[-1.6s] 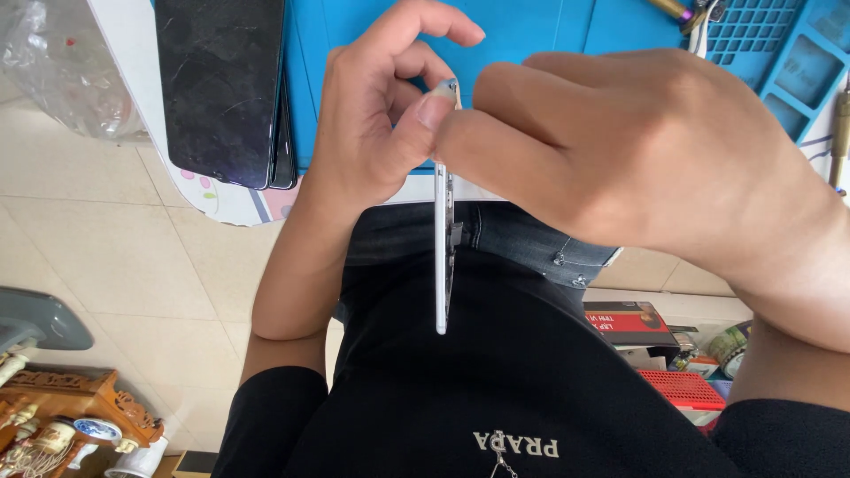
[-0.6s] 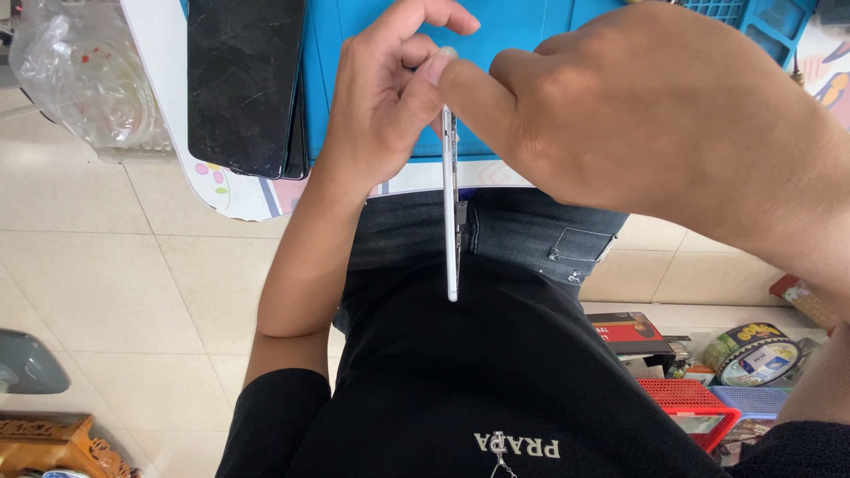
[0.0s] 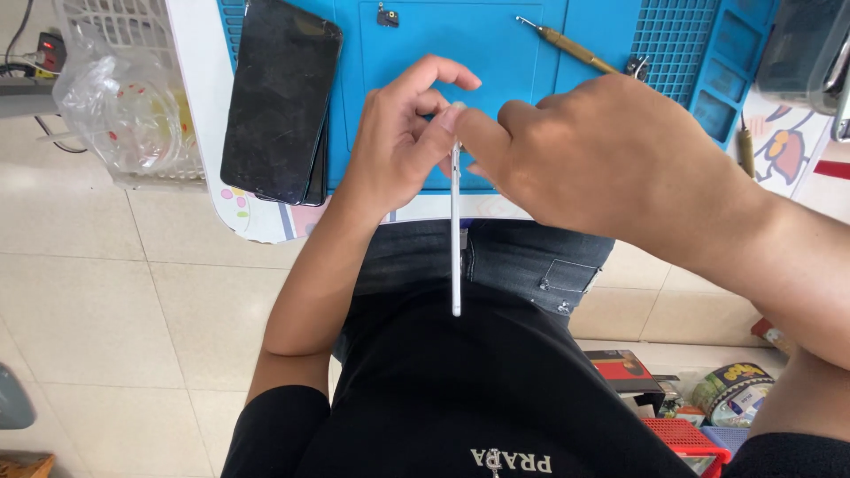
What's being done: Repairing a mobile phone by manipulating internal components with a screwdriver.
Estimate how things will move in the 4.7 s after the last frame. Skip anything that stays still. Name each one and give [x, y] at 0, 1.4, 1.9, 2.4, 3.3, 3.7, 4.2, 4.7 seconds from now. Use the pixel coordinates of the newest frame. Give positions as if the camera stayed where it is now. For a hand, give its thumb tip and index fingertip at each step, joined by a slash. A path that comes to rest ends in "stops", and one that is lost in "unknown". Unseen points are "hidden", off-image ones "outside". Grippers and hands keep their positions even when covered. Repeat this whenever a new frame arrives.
silver phone rear housing: [456, 212] [526, 232] [535, 235] [503, 205] [489, 171] [488, 154] stops
brass screwdriver with gold cap: hidden [630, 104] [636, 92] [632, 84] [459, 129] [452, 126] [528, 129] [522, 134]
left hand: [467, 108]/[472, 87] [449, 283]/[426, 170] [441, 278]/[425, 182] [466, 265]/[426, 196] [461, 218]/[440, 167] [448, 217]/[430, 196] [448, 156]/[423, 115] [447, 160]/[433, 145]
right hand: [498, 153]/[503, 122] [679, 162]/[641, 133] [692, 154]/[646, 120] [658, 115]/[648, 70] [468, 131]/[454, 129] [461, 127]/[444, 122] [558, 112]/[533, 118] [549, 115]/[524, 124]

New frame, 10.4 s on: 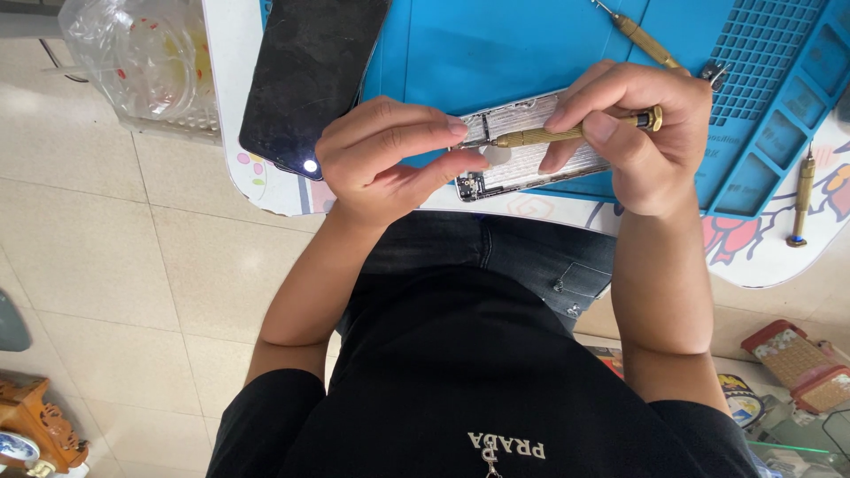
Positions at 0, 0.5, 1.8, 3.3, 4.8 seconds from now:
silver phone rear housing: [533, 150] [533, 150] [540, 160] [529, 114] [534, 117]
brass screwdriver with gold cap: [563, 133] [610, 128] [604, 55] [577, 94] [549, 124]
left hand: [485, 165]/[458, 133] [498, 231]/[479, 98] [486, 228]/[473, 134] [490, 165]/[477, 87] [494, 164]/[484, 85]
right hand: [595, 118]/[566, 119] [612, 128]/[612, 116] [622, 49]/[609, 60] [508, 125]/[520, 97] [491, 142]/[510, 102]

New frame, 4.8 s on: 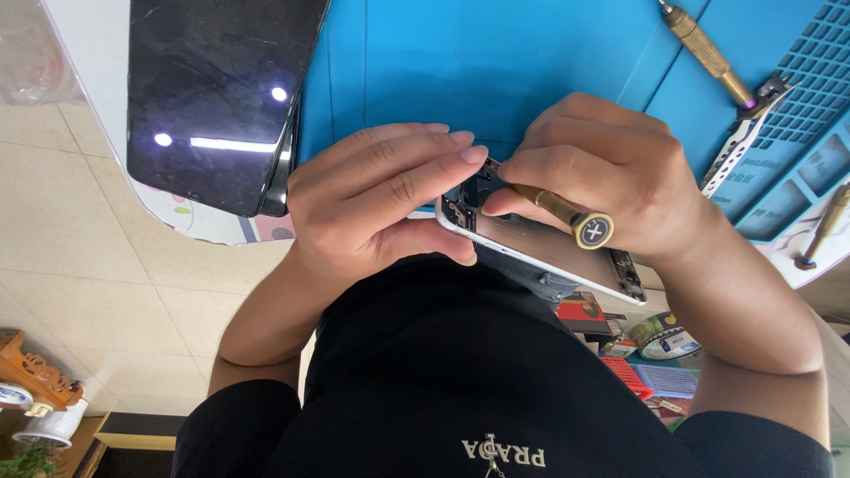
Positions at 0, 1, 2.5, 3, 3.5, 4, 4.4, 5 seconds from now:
silver phone rear housing: [538, 236] [525, 248] [463, 223] [462, 236] [452, 222] [457, 217] [462, 219] [506, 243]
brass screwdriver with gold cap: [554, 206] [574, 262] hidden hidden hidden hidden hidden hidden
left hand: [483, 258]/[475, 153] [478, 268]/[473, 162] [474, 264]/[469, 191] [470, 260]/[467, 202] [469, 246]/[464, 188] [474, 242]/[468, 184] [470, 237]/[465, 176] [466, 236]/[459, 183]
right hand: [480, 211]/[508, 174] [537, 237]/[489, 201] [576, 239]/[591, 249] [549, 285]/[548, 277] [545, 263]/[538, 249] [542, 252]/[546, 247] [544, 249]/[543, 237] [541, 242]/[571, 246]

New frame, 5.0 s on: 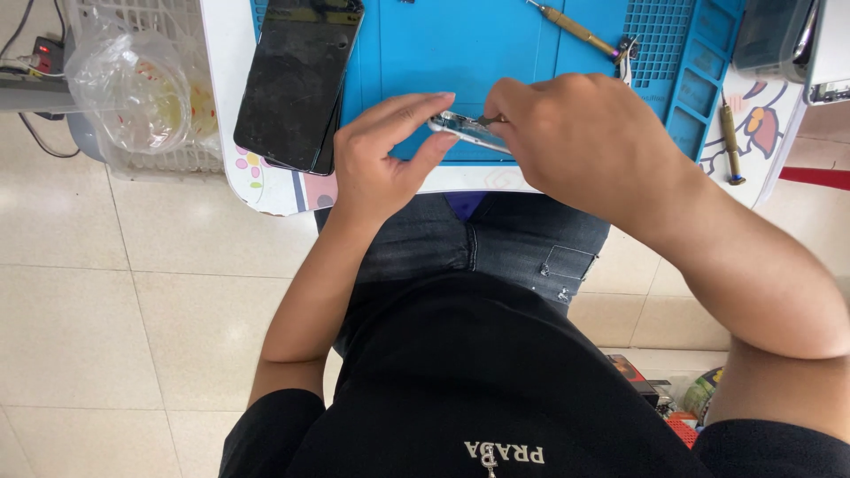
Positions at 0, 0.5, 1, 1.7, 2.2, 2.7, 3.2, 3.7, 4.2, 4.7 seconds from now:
silver phone rear housing: [485, 135] [488, 175] [486, 182] [488, 204] [484, 201] [423, 192] [436, 180] [448, 178] [459, 168] [463, 169]
brass screwdriver with gold cap: hidden [521, 126] [518, 131] [530, 203] [525, 184] [555, 108] [538, 96] [542, 92] [531, 106] [531, 106]
left hand: [458, 136]/[446, 96] [432, 200]/[427, 178] [441, 226]/[437, 209] [471, 248]/[455, 165] [468, 251]/[448, 153] [319, 137]/[421, 111] [373, 94]/[451, 93] [397, 93]/[461, 104] [424, 98]/[454, 130] [435, 101]/[468, 129]
right hand: [504, 117]/[523, 114] [505, 199]/[518, 145] [478, 223]/[507, 136] [497, 212]/[504, 203] [485, 219]/[506, 187] [549, 163]/[548, 118] [557, 142]/[548, 101] [561, 133]/[549, 89] [550, 142]/[539, 120] [532, 182]/[539, 148]

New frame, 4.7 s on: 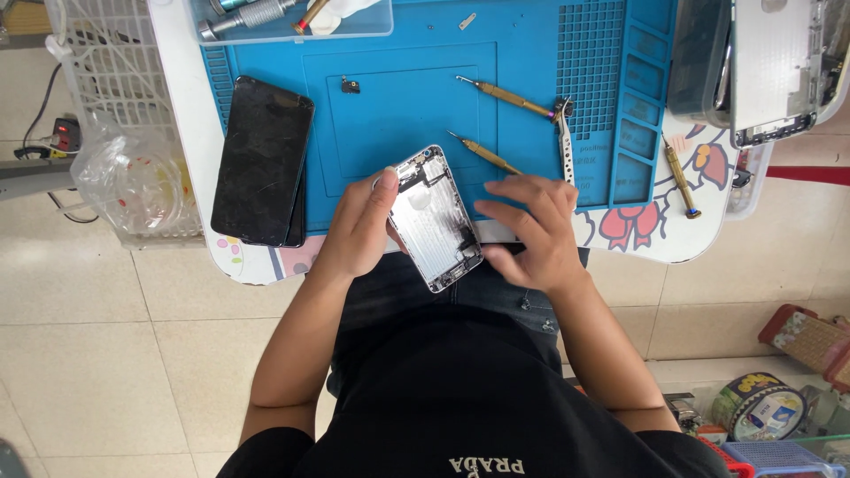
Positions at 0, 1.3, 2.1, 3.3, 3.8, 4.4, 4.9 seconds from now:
silver phone rear housing: [432, 219] [427, 186] stops
small black phone camera module: [563, 106] [563, 106] [577, 80] [566, 77] stops
left hand: [386, 172]/[425, 188] [389, 172]/[380, 147] [395, 174]/[388, 147] [410, 157]/[400, 118] stops
right hand: [485, 229]/[486, 200] [574, 120]/[570, 93] [596, 100]/[590, 90] [443, 146]/[431, 120] [440, 147]/[434, 123] [431, 148]/[417, 119] [431, 147]/[416, 118]

